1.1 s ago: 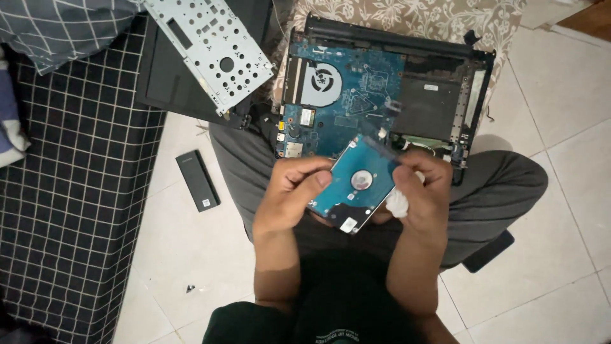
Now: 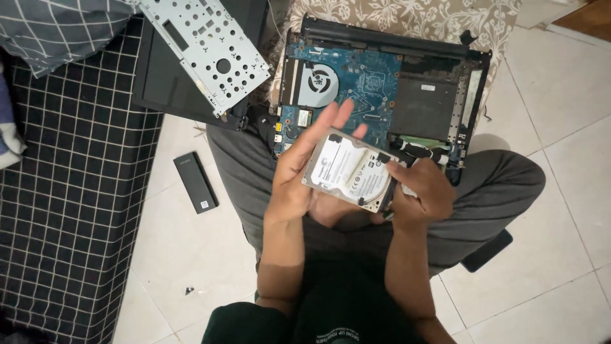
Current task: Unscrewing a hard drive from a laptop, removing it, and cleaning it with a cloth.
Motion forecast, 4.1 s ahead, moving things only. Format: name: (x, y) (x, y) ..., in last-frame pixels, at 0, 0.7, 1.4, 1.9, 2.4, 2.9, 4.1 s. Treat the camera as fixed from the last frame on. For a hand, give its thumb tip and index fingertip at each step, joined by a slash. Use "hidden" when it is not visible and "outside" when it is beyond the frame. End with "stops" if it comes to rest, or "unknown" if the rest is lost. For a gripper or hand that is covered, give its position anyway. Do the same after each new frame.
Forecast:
laptop hard drive: (349, 169) (327, 148) (333, 155) (344, 162) (355, 152) (344, 172) (346, 182)
small white cloth: (409, 190) (386, 182) (386, 203) (399, 148) (338, 159) (422, 147) (403, 170)
left hand: (331, 160)/(334, 110) (335, 150)/(333, 136) (290, 157)/(343, 107) (307, 225)/(364, 124) (322, 215)/(370, 132) (330, 158)/(363, 132) (347, 174)/(346, 181)
right hand: (398, 159)/(384, 160) (365, 177)/(369, 152) (357, 197)/(362, 195) (402, 159)/(407, 125) (339, 189)/(328, 182) (441, 152)/(438, 142) (401, 177)/(408, 179)

